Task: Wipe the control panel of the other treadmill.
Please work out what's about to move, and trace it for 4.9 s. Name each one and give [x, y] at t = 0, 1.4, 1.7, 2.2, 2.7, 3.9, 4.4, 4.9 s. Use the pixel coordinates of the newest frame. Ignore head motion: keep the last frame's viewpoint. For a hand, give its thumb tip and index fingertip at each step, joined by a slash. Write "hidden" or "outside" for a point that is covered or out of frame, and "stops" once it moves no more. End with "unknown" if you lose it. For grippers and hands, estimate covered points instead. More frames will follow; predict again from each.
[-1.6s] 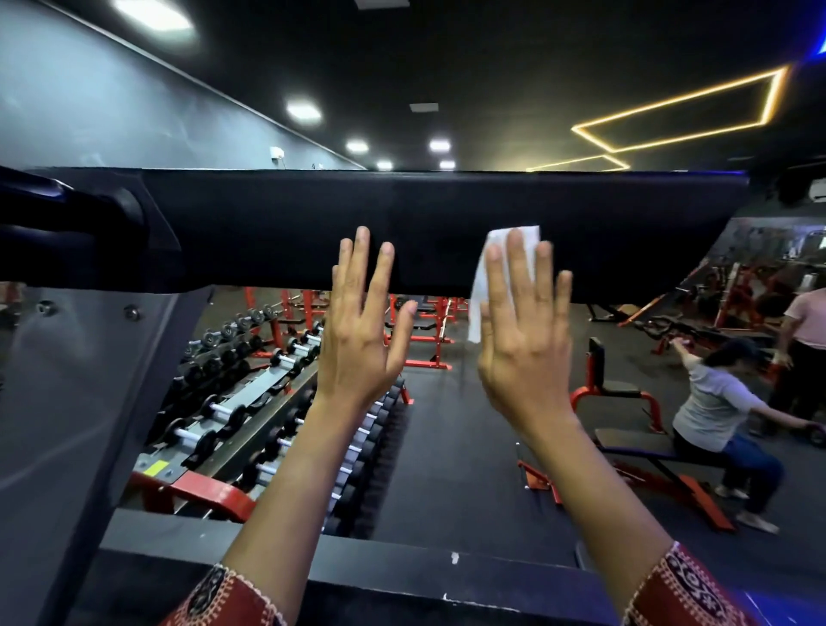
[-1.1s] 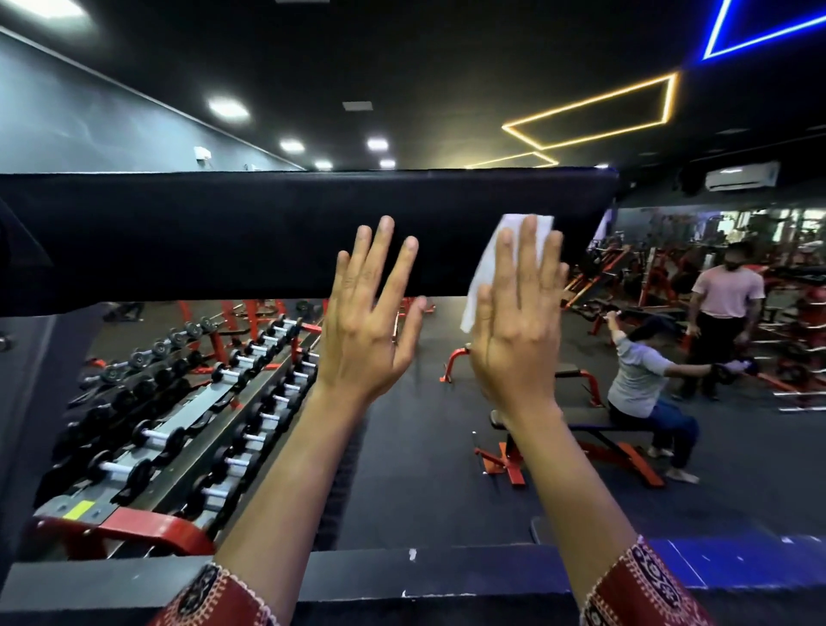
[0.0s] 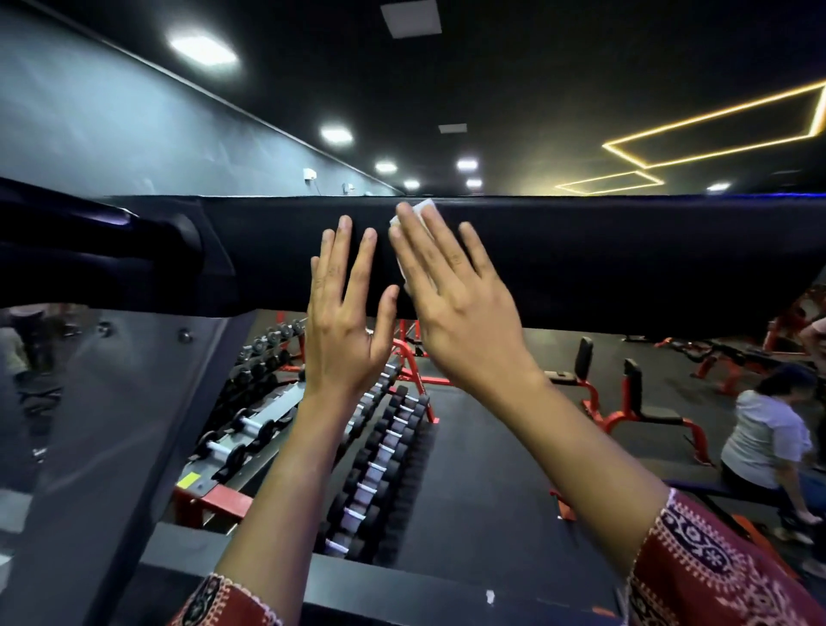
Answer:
white cleaning wipe: [413, 226] [322, 237] [252, 223] [214, 214] [234, 246] [478, 242] [530, 261] [733, 262]
left hand: [388, 280]/[360, 230] [292, 288]/[261, 241] [232, 275]/[197, 226] [211, 288]/[179, 231] [213, 289]/[181, 233] [375, 292]/[341, 232] [459, 291]/[428, 226] [584, 296]/[571, 226]
right hand: [427, 274]/[416, 208] [332, 285]/[302, 218] [274, 276]/[250, 211] [236, 276]/[211, 214] [264, 301]/[233, 244] [470, 265]/[496, 191] [528, 282]/[550, 211] [711, 276]/[784, 212]

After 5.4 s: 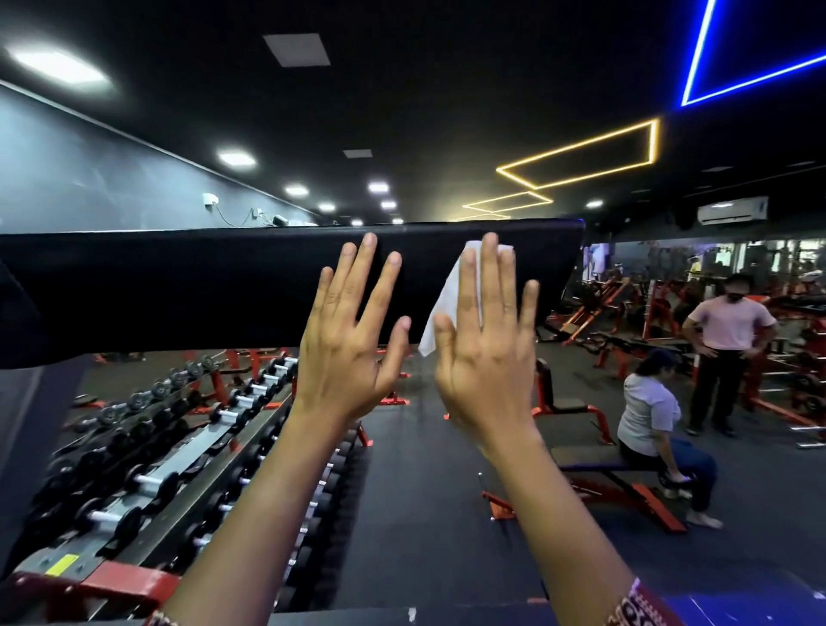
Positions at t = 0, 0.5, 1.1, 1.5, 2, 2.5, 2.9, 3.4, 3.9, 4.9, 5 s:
white cleaning wipe: [454, 290] [320, 280] [179, 255] [154, 297] [175, 294] [199, 291] [310, 281] [512, 240] [478, 230] [159, 247] [110, 256]
left hand: [399, 309]/[384, 250] [278, 310]/[244, 254] [154, 320]/[113, 267] [121, 325]/[75, 273] [49, 320]/outside [173, 323]/[123, 267] [276, 311]/[235, 257] [371, 259]/[354, 219] [353, 226]/[340, 232] [46, 228]/[60, 250] [10, 229]/[24, 252]
right hand: [454, 305]/[489, 247] [313, 299]/[330, 228] [175, 305]/[150, 233] [175, 323]/[142, 252] [64, 307]/[43, 230] [219, 311]/[199, 240] [324, 297]/[328, 235] [507, 244]/[537, 209] [460, 227]/[471, 229] [145, 244]/[177, 240] [116, 269]/[132, 239]

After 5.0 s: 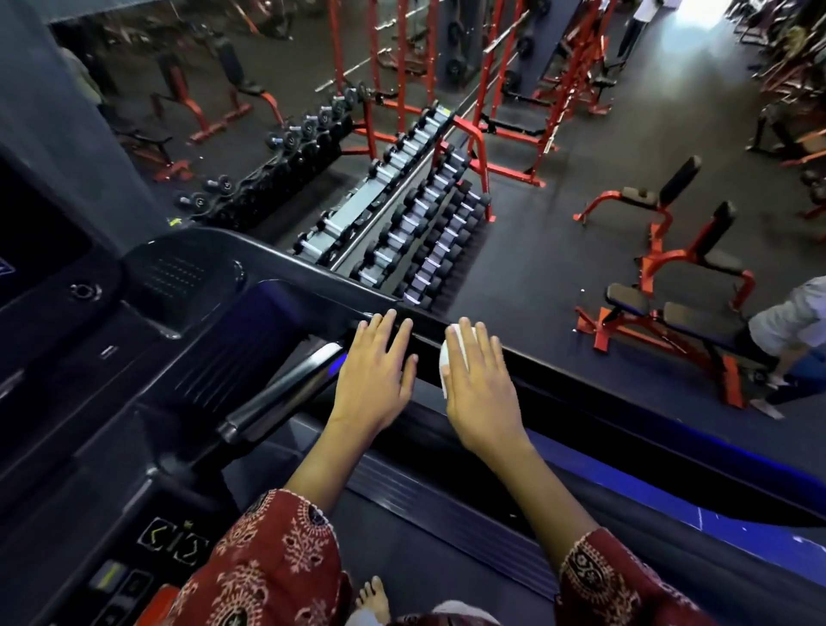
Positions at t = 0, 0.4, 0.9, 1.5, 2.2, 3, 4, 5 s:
white cleaning wipe: [450, 351] [384, 322] [307, 388] [236, 452] [320, 375] [281, 416] outside outside
left hand: [412, 355]/[398, 329] [361, 360]/[343, 338] [262, 414]/[233, 405] [204, 489]/[166, 460] [231, 475]/[190, 442] [253, 483]/[212, 455] outside outside
right hand: [457, 371]/[462, 332] [399, 352]/[387, 311] [317, 369]/[304, 345] [246, 445]/[218, 413] [326, 362]/[319, 340] [310, 418]/[277, 393] outside outside

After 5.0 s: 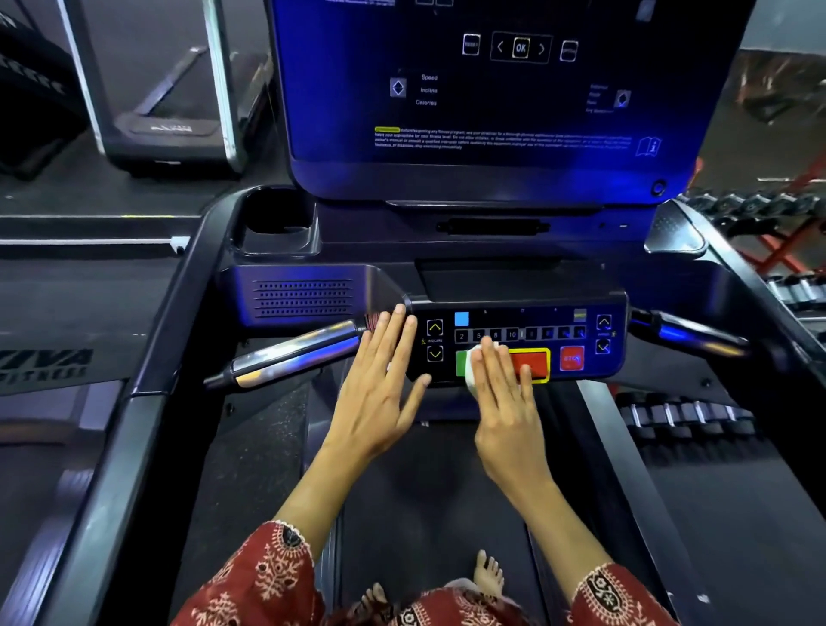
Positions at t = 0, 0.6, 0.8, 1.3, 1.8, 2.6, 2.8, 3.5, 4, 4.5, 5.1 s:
white cleaning wipe: [474, 365] [524, 329] [523, 344] [566, 318] [602, 320] [571, 356] [519, 352] [430, 344] [481, 315] [566, 331] [589, 299]
left hand: [426, 369]/[403, 312] [451, 351]/[434, 302] [481, 354]/[467, 304] [528, 349]/[518, 297] [554, 348]/[539, 301] [513, 375]/[502, 328] [490, 379]/[481, 330] [419, 372]/[399, 322] [422, 361]/[401, 310] [505, 349]/[494, 299] [539, 333]/[524, 292]
right hand: [502, 408]/[484, 345] [524, 333]/[545, 297] [529, 347]/[535, 308] [580, 322]/[595, 282] [606, 322]/[632, 288] [581, 365]/[601, 325] [526, 383]/[529, 338] [453, 375]/[445, 324] [478, 336]/[493, 290] [576, 342]/[599, 304] [599, 322]/[614, 285]

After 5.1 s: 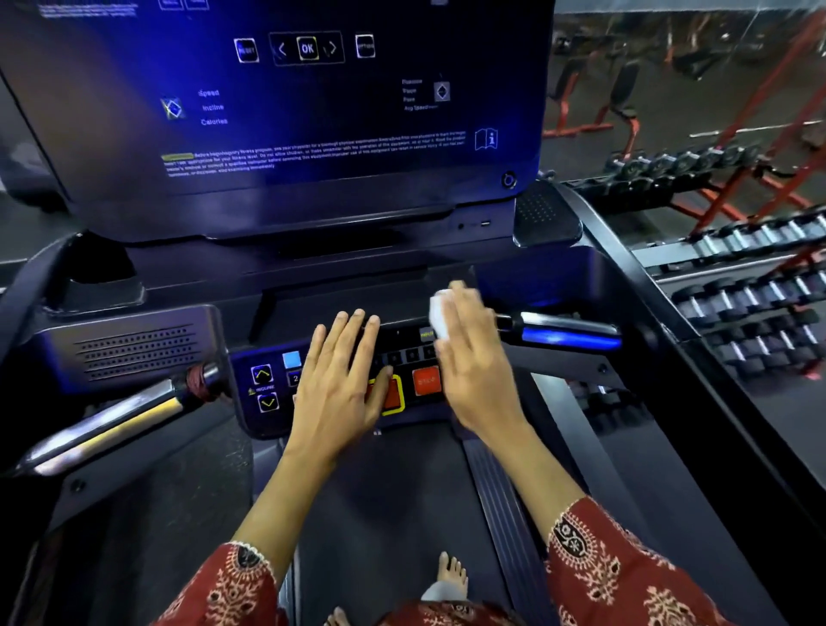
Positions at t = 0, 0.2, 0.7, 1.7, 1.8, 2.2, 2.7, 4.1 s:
white cleaning wipe: [439, 312] [413, 342] [260, 63] outside outside outside outside outside
left hand: [383, 360]/[365, 316] [377, 348]/[358, 310] [209, 138]/[158, 98] outside outside outside outside outside
right hand: [452, 336]/[462, 294] [426, 358]/[418, 319] [262, 92]/[259, 48] outside outside outside outside outside

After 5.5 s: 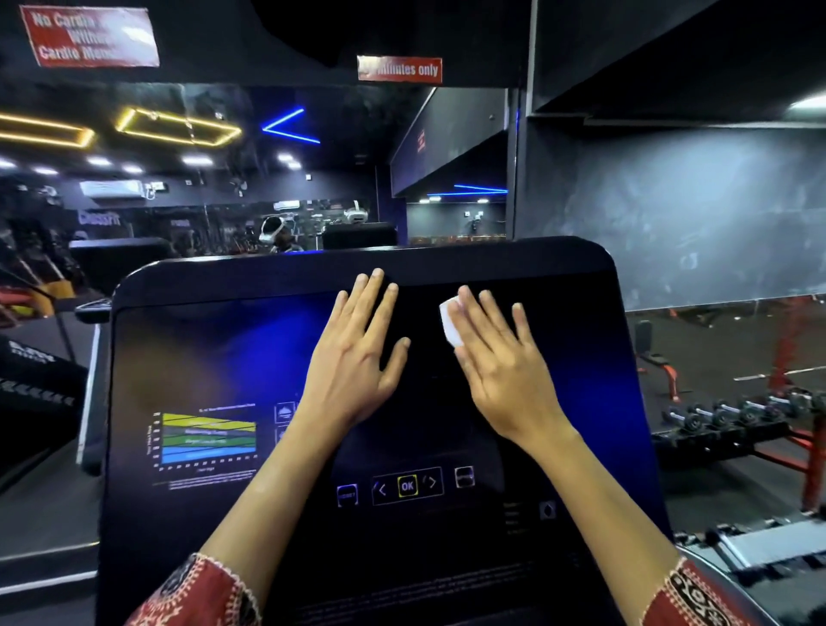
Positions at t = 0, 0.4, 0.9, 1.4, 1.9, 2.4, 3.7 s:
white cleaning wipe: [452, 320] [479, 247] [515, 291] [593, 259] [590, 264] [541, 335] [548, 294]
left hand: [402, 333]/[386, 286] [419, 323]/[397, 276] [497, 312]/[474, 269] [532, 311]/[509, 268] [531, 322]/[514, 278] [499, 352]/[484, 305] [487, 349]/[468, 301]
right hand: [467, 341]/[466, 294] [478, 267]/[483, 225] [530, 303]/[530, 265] [594, 282]/[618, 244] [581, 296]/[601, 254] [555, 357]/[560, 311] [538, 318]/[547, 277]

